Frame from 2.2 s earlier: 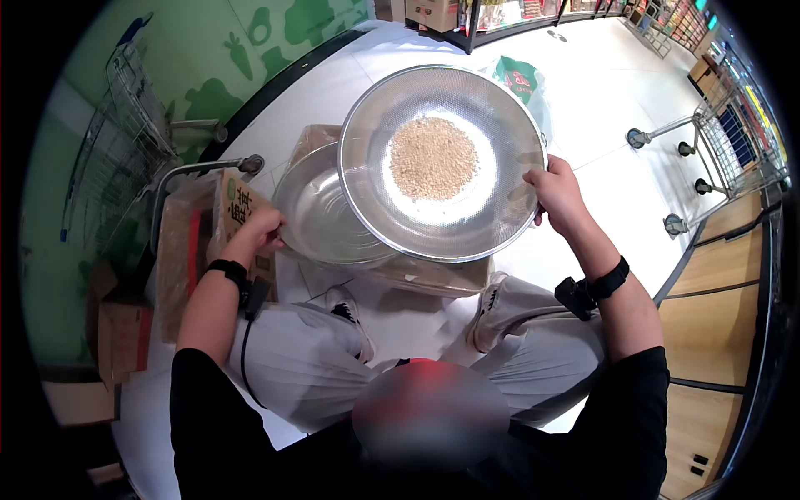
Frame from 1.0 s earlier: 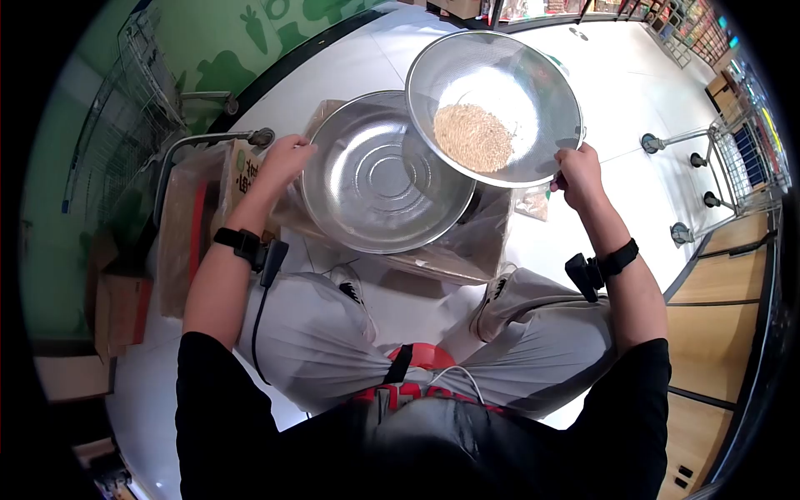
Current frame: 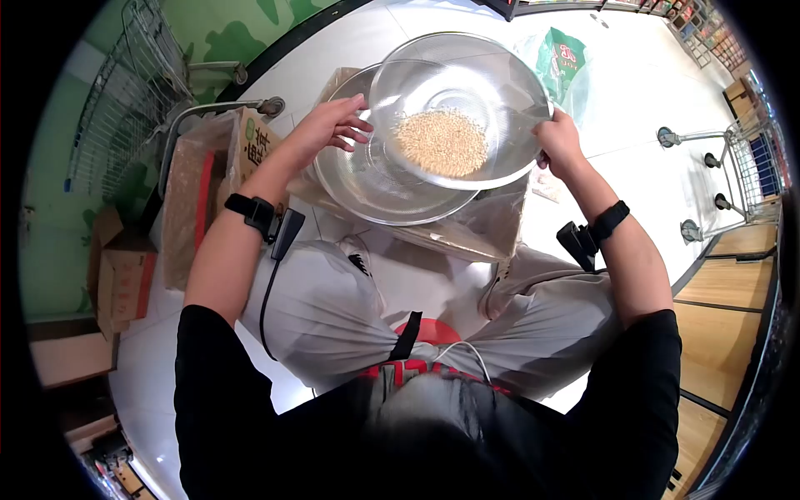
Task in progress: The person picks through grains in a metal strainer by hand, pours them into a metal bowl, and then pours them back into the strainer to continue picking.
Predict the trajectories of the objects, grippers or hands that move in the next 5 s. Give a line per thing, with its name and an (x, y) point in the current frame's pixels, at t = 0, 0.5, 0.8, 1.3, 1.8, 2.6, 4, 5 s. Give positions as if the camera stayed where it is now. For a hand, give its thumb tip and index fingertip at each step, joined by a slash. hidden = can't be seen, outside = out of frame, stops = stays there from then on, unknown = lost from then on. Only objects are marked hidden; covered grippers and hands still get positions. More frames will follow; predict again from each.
metal mesh strainer with grains: (460, 111) (470, 102) (451, 116) (454, 105) (433, 122) (440, 85) (470, 80) (484, 145)
large empty perforated metal bowl: (396, 144) (396, 144) (396, 144) (396, 144) (396, 144) (396, 144) (402, 146) (310, 50)
left hand: (359, 93)/(369, 108) (353, 91)/(365, 109) (341, 85)/(360, 104) (350, 87)/(363, 105) (358, 129)/(367, 112) (360, 96)/(361, 72) (326, 124)/(309, 117) (221, 95)/(225, 91)
right hand: (542, 127)/(535, 118) (542, 131)/(536, 126) (532, 130)/(521, 126) (531, 130)/(523, 126) (507, 138)/(502, 136) (517, 112)/(511, 105) (534, 119)/(530, 120) (563, 163)/(562, 167)

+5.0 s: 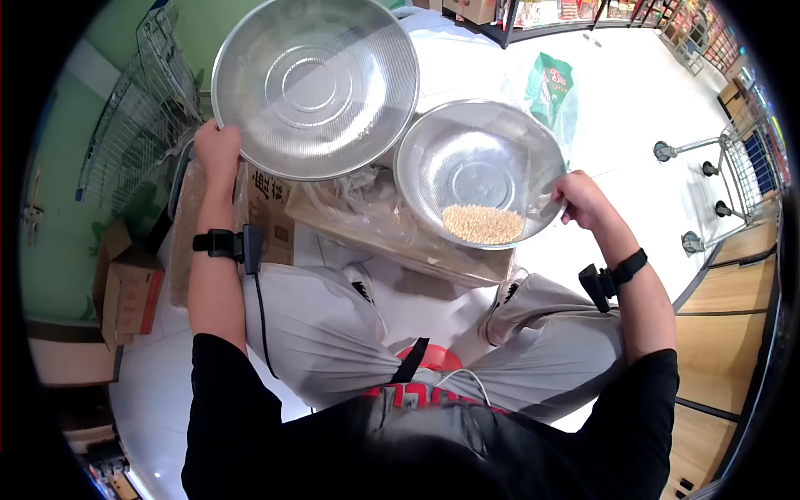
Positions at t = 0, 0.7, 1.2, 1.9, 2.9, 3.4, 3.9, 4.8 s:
metal mesh strainer with grains: (480, 174) (438, 176) (467, 160) (485, 134) (476, 144) (457, 167) (447, 160) (446, 171)
large empty perforated metal bowl: (315, 85) (430, 55) (311, 68) (399, 194) (371, 166) stops
left hand: (232, 125)/(235, 120) (275, 80)/(266, 72) (229, 126)/(228, 120) (315, 182)/(316, 180) (299, 178)/(301, 172) (308, 182)/(309, 188) (313, 125)/(310, 137) (371, 172)/(379, 155)
right hand: (556, 187)/(556, 190) (513, 176)/(511, 183) (539, 174)/(539, 180) (553, 171)/(553, 161) (548, 180)/(555, 149) (538, 185)/(541, 154) (532, 178)/(540, 143) (518, 184)/(515, 173)

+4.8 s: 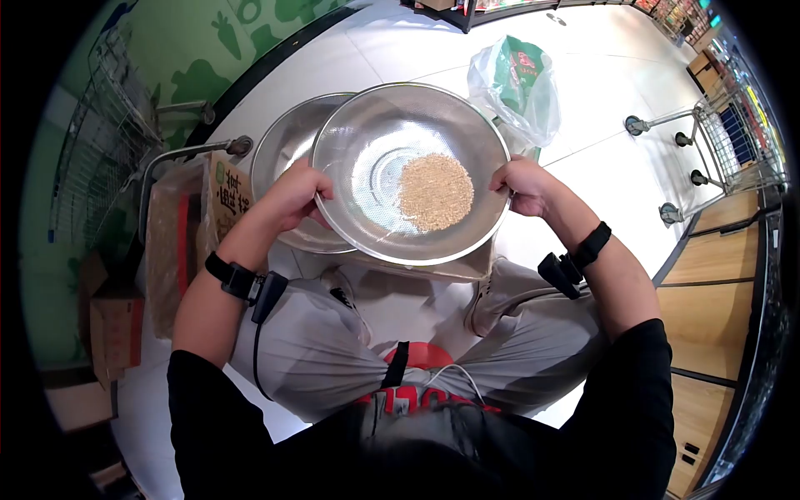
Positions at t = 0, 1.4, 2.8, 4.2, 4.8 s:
metal mesh strainer with grains: (411, 174) (420, 161) (448, 122) (407, 171) (414, 192)
left hand: (333, 185)/(340, 164) (352, 188)/(363, 173) (337, 144)/(348, 160) (296, 136)/(325, 131) (324, 202)/(343, 164)
right hand: (489, 179)/(484, 167) (497, 154)/(494, 149) (518, 153)/(514, 142) (501, 170)/(495, 151) (481, 183)/(480, 176)

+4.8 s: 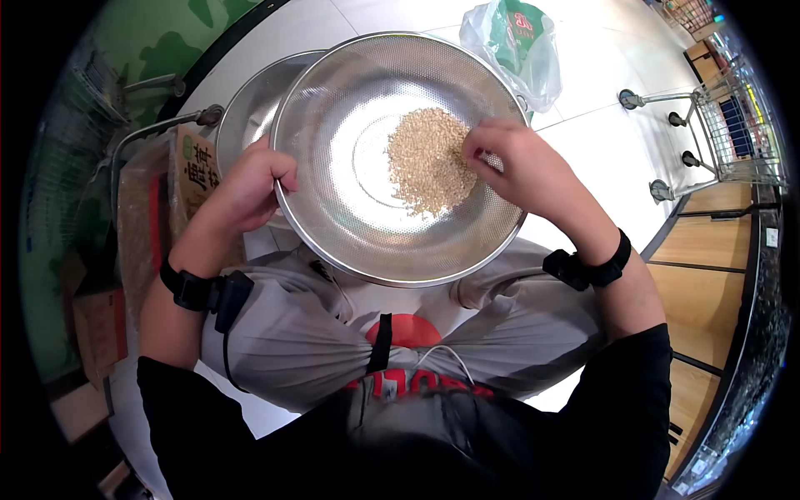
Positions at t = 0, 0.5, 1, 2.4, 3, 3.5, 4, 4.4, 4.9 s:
metal mesh strainer with grains: (400, 159) (401, 162) (401, 164) (396, 164) (337, 120) (355, 123) (392, 155) (402, 165) (402, 165)
left hand: (293, 175)/(315, 128) (302, 176)/(323, 142) (303, 173)/(324, 137) (310, 170)/(325, 135) (264, 147)/(267, 148) (266, 146)/(275, 131) (300, 168)/(315, 129) (312, 174)/(329, 133) (312, 172)/(329, 133)
right hand: (481, 151)/(480, 142) (477, 188)/(475, 182) (472, 187)/(469, 182) (460, 192)/(458, 184) (473, 173)/(471, 173) (472, 156)/(476, 154) (462, 156)/(460, 150) (464, 170)/(461, 168) (461, 172)/(459, 172)

